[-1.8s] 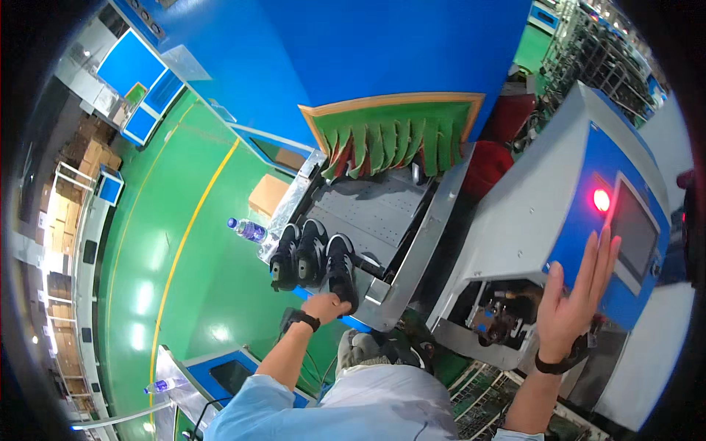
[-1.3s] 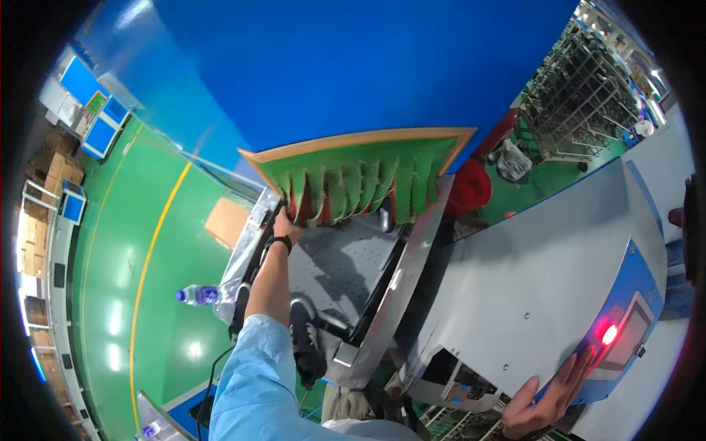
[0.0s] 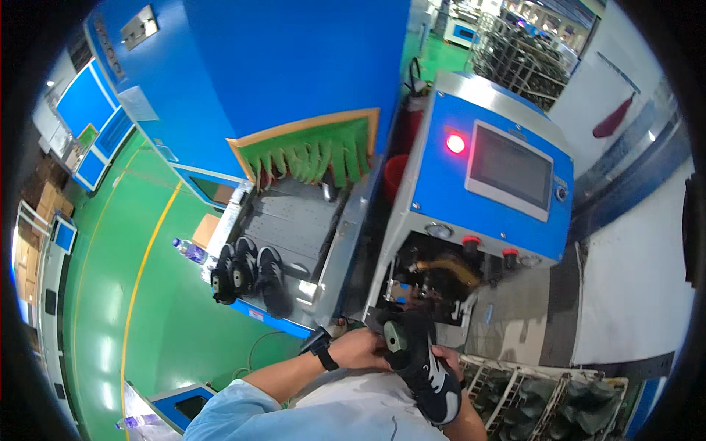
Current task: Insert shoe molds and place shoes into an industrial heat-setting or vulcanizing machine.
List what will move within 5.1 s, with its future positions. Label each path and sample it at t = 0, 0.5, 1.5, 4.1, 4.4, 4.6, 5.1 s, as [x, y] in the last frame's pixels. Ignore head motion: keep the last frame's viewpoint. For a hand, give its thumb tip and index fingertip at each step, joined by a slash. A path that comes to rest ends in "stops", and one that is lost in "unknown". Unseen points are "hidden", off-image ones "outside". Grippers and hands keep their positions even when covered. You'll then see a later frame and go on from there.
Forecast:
black and white sneaker: [272, 281] [272, 281] [272, 281] [265, 283] [219, 389] outside outside
black and white sneaker: [424, 366] [462, 335] [448, 300] [277, 306] [236, 384] [194, 438] outside
green shoe last: [395, 337] [446, 307] hidden hidden hidden hidden hidden
left hand: [396, 365]/[397, 351] [401, 339]/[396, 349] [394, 325]/[393, 335] [288, 327]/[281, 326] [250, 407]/[243, 405] outside [231, 365]/[224, 358]
right hand: [432, 350]/[412, 342] [460, 328]/[485, 302] [438, 304]/[472, 287] [426, 350]/[426, 351] [417, 345]/[420, 345] [407, 345]/[405, 342] [420, 257]/[420, 237]

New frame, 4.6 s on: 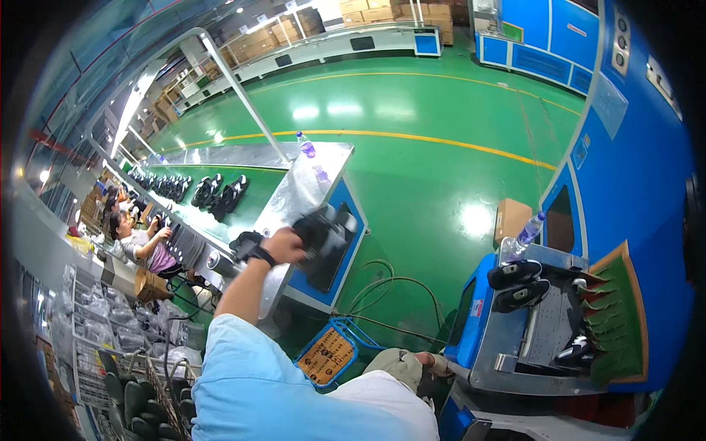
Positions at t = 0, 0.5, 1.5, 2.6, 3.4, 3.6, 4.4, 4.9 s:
black and white sneaker: [314, 229] [303, 207] stops
black and white sneaker: [330, 249] [263, 219] hidden hidden hidden hidden hidden hidden
black and white sneaker: hidden hidden [553, 366] outside outside outside outside [447, 421]
left hand: [304, 255]/[299, 249] [419, 286]/[424, 277] [528, 374]/[541, 355] outside [480, 423]/[471, 415] [481, 415]/[473, 411] outside [470, 418]/[467, 410]

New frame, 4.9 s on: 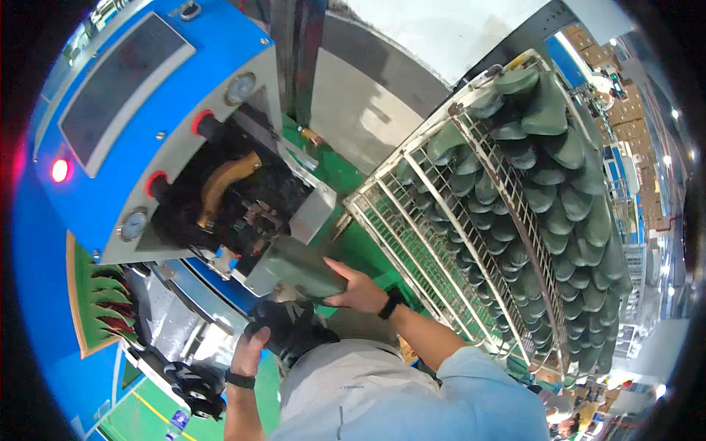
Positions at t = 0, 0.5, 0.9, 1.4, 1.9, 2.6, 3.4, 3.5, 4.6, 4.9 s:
black and white sneaker: [291, 330] [326, 343] [323, 335] [207, 363] stops
black and white sneaker: hidden hidden hidden hidden [142, 345] [172, 309] [325, 230] [319, 225] [260, 207] [261, 230]
green shoe last: hidden hidden hidden hidden hidden [137, 303] [268, 225] [265, 223] hidden hidden
left hand: [266, 332]/[268, 325] [320, 355]/[308, 353] [296, 373]/[288, 363] [237, 369]/[238, 376] [153, 338]/[142, 349] [208, 362]/[216, 336] [319, 313]/[316, 335] [316, 312]/[317, 334] [266, 277]/[275, 280] [249, 261]/[234, 253]
right hand: [328, 301]/[328, 257] [426, 265]/[436, 264] [410, 258]/[412, 256] [209, 203]/[191, 177] [117, 219]/[93, 190] [203, 308]/[186, 267] [320, 219]/[305, 203] [317, 215]/[304, 191] [262, 222]/[256, 179] [267, 228]/[288, 182]

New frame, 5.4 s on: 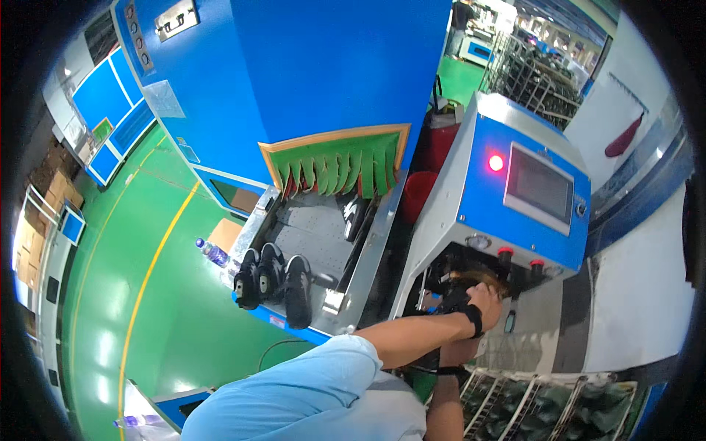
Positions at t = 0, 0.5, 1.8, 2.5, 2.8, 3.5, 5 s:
black and white sneaker: [298, 291] [298, 291] [288, 347] outside stops
black and white sneaker: [455, 303] [421, 388] [319, 341] outside stops
green shoe last: hidden [458, 331] [443, 330] [425, 363] [417, 376] outside hidden
left hand: [487, 309]/[489, 299] [430, 358]/[422, 372] [298, 383]/[290, 379] [188, 436]/[187, 436] [298, 361]/[297, 361] [285, 370]/[281, 367] [138, 417]/[135, 430]
right hand: [447, 324]/[471, 321] [427, 395]/[441, 377] [468, 360]/[465, 362] [436, 371]/[434, 360] [421, 394]/[424, 380] outside [347, 369]/[353, 361]

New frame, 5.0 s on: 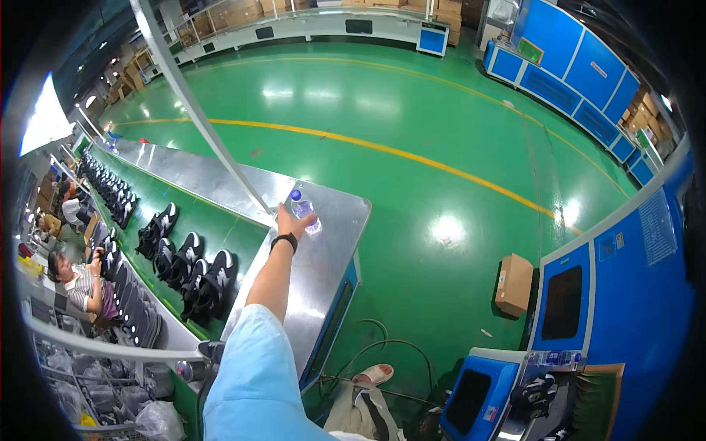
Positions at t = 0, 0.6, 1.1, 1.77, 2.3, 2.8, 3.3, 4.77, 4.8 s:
clear water bottle with purple label: [304, 213] [331, 220] [501, 436] hidden hidden hidden hidden outside outside
purple bottle cap: [296, 195] [335, 212] outside hidden hidden hidden hidden hidden hidden
left hand: [311, 217]/[280, 203] [347, 232]/[333, 215] [450, 434]/[477, 414] unknown
right hand: outside outside [478, 431]/[489, 428] outside outside outside outside outside outside

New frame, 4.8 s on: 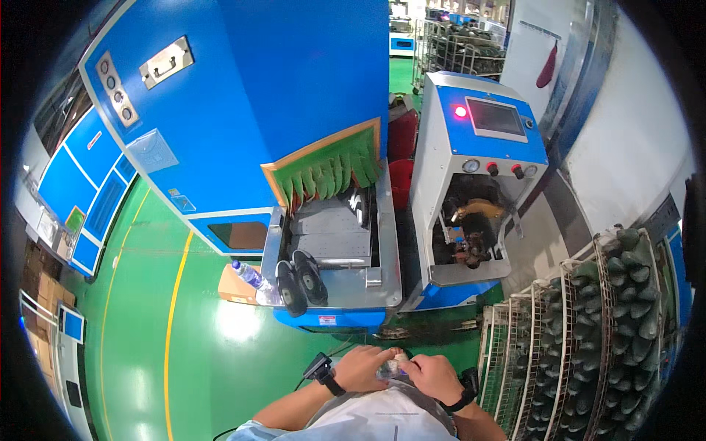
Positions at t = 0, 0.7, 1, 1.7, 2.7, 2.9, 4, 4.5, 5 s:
clear water bottle with purple label: [387, 369] [391, 368] [407, 346] [443, 319] [480, 328] [483, 314] [460, 293] hidden hidden
purple bottle cap: hidden [412, 367] [432, 344] [482, 322] [490, 333] [487, 315] [460, 292] hidden hidden
left hand: [388, 382]/[391, 358] [392, 378]/[397, 355] [418, 355]/[420, 332] [462, 330]/[465, 306] [369, 353]/[360, 350] [341, 371]/[341, 373] [394, 346]/[391, 352] [383, 404]/[379, 406] [419, 430]/[416, 426]
right hand: [401, 366]/[408, 362] [403, 372]/[403, 360] [429, 344]/[430, 334] [488, 319]/[482, 315] [488, 324]/[491, 328] [486, 308]/[489, 311] [462, 312]/[463, 310] [480, 348]/[479, 349] [509, 329]/[512, 327]

